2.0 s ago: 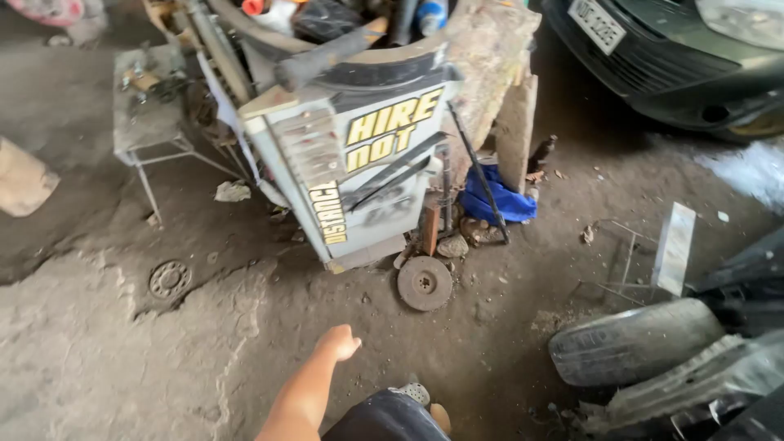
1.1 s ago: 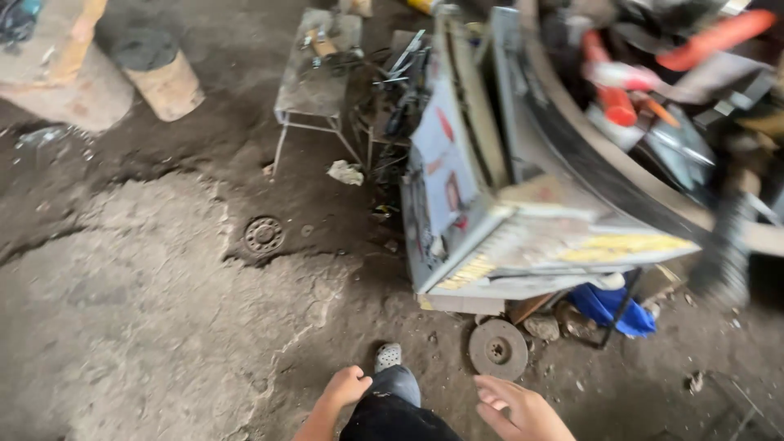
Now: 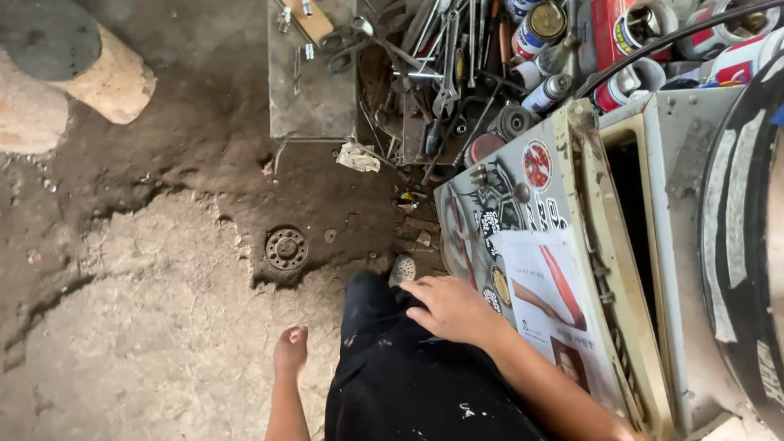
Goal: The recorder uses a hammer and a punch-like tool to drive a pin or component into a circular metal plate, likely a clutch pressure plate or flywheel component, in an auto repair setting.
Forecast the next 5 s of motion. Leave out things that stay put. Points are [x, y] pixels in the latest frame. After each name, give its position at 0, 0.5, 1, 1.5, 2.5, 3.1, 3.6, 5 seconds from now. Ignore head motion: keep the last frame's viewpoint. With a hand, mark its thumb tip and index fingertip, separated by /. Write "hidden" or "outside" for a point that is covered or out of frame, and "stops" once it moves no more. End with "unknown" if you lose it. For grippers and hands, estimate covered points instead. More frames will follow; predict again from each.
left hand: [308, 328]/[301, 330] [342, 221]/[336, 221] [345, 147]/[339, 148] outside outside [411, 122]/[422, 114] [445, 161]/[467, 154] [539, 142]/[544, 134]
right hand: [411, 316]/[405, 288] [472, 181]/[479, 167] [550, 97]/[558, 86] [563, 103]/[561, 97] [569, 75]/[569, 67] [579, 63]/[584, 54] [586, 111]/[620, 87] [703, 336]/[726, 329]

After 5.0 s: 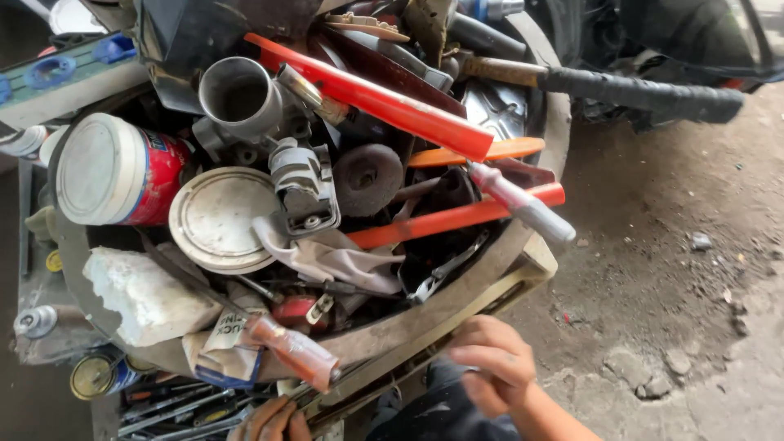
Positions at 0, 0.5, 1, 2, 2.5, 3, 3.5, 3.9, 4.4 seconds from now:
orange plastic pipe: [453, 218] [453, 218] [477, 225] [366, 187] [376, 207] [368, 228] stops
black-framed safety glasses: [447, 267] [447, 267] [439, 256] [421, 232] [433, 252] [424, 278] [297, 214] [252, 173] [242, 206]
crumpled pale grey sheet: [328, 257] [328, 257] [328, 257] [214, 297] [228, 284] [220, 301] stops
curled dark sandpaper piece: [524, 175] [524, 175] [524, 175] [529, 163] [528, 164] [529, 181] [518, 168] [514, 163] [527, 160]
left hand: [295, 407]/[285, 406] [398, 378]/[391, 349] [458, 250]/[428, 214] [354, 194]/[332, 184] [392, 219]/[382, 207] [391, 305]/[382, 283] [274, 251]/[243, 240] [228, 210]/[198, 184] [423, 281]/[382, 251]
right hand: [469, 368]/[457, 348] [520, 273]/[518, 254] [563, 273]/[556, 257] [496, 171]/[504, 148] [491, 173]/[501, 146] [503, 190]/[504, 158] [529, 185]/[514, 155] [548, 220]/[528, 175] [560, 235]/[552, 209]

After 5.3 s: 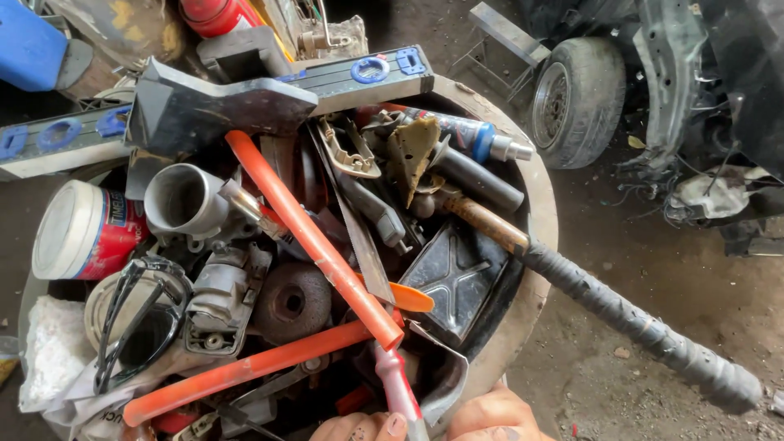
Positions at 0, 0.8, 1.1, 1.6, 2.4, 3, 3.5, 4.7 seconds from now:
thin dark metal punch: [239, 418] [239, 418] [239, 418] [239, 418] [284, 431] outside outside outside
curled dark sandpaper piece: [439, 374] [439, 374] [426, 339] [414, 358] [420, 392] [429, 349] stops
left hand: [390, 412]/[392, 409] [422, 408]/[397, 355] [406, 428]/[393, 380] outside/[345, 437] [255, 432]/[249, 432] outside outside outside
right hand: outside outside/[476, 432] [431, 408]/[444, 366] [392, 417]/[416, 377] outside/[441, 386] outside outside outside

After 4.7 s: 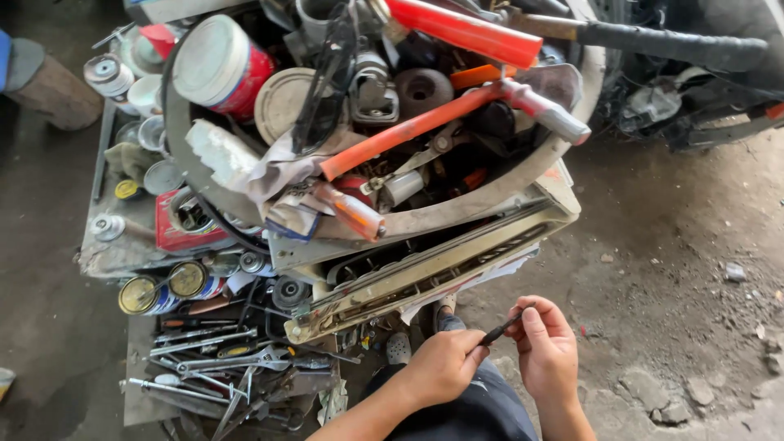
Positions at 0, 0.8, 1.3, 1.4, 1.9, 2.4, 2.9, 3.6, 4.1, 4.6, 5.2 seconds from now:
thin dark metal punch: [494, 334] [446, 336] [421, 349] [417, 349] [314, 312] [344, 279] [389, 268] [416, 247] [415, 293] [419, 280] [397, 295]
bent screwdriver with orange handle: [322, 192] [322, 192] [315, 191] [325, 184] [397, 188] [454, 312] [481, 335] [498, 348] [547, 391] [518, 363] [502, 331]
left hand: [485, 353]/[481, 349] [450, 361]/[446, 336] [423, 360]/[424, 357] [420, 360]/[420, 357] [337, 297]/[347, 288] [395, 263]/[382, 245] [439, 253]/[444, 235] [474, 250]/[475, 223] [462, 312]/[476, 307] [475, 318]/[482, 304] [445, 314]/[457, 305]
right hand: [534, 313]/[527, 301] [477, 319]/[472, 305] [336, 241]/[327, 196] [346, 223]/[334, 197] [474, 231]/[463, 211] [502, 348]/[470, 338] [518, 375]/[492, 367] [536, 392]/[486, 396] [629, 438]/[547, 393] [573, 387]/[525, 366] [540, 368]/[521, 333]

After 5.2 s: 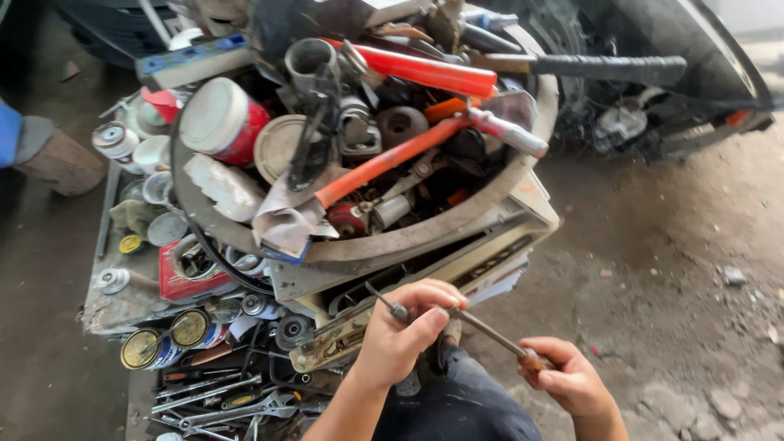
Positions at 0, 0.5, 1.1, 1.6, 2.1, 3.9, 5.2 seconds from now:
thin dark metal punch: [397, 310] [431, 361] [422, 360] [427, 316] [446, 312] hidden [480, 309]
bent screwdriver with orange handle: [505, 342] [461, 190] [371, 123] stops
left hand: [444, 321]/[454, 313] [432, 374]/[439, 359] [421, 374]/[432, 369] [417, 313]/[436, 324] [441, 327]/[446, 316] outside [485, 317]/[477, 311]
right hand: [548, 379]/[526, 346] [513, 236]/[499, 207] [402, 178]/[403, 141] [455, 304]/[443, 282] [457, 302]/[455, 279] outside [545, 75]/[545, 50]

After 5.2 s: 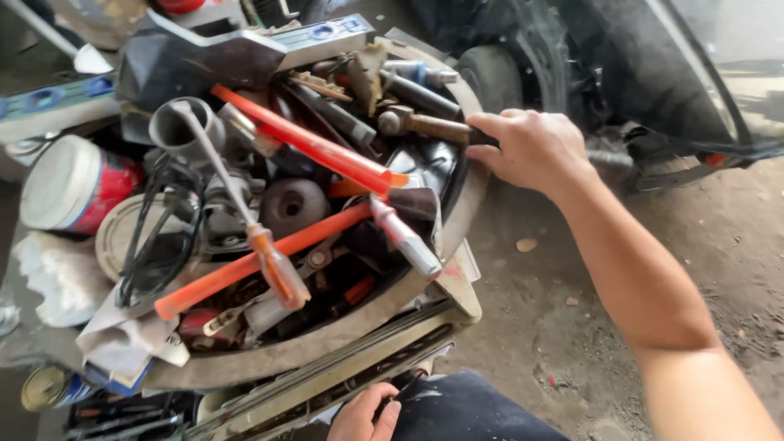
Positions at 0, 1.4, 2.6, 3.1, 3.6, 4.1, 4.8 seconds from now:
ball-peen hammer with black wrapped handle: [502, 137] hidden hidden [572, 158] [500, 150] [431, 195] [428, 210]
thin dark metal punch: [394, 392] outside [541, 181] [490, 159] [486, 212] [425, 233] [416, 233]
left hand: [396, 404]/[393, 392] outside [544, 186]/[540, 186] [493, 160]/[492, 163] [488, 210]/[492, 213] [428, 231]/[427, 235] [417, 232]/[419, 236]
right hand: [470, 155]/[475, 123] outside [603, 339]/[607, 347] [571, 169]/[574, 170] [507, 155]/[504, 154] [434, 197]/[427, 195] [429, 212]/[418, 209]

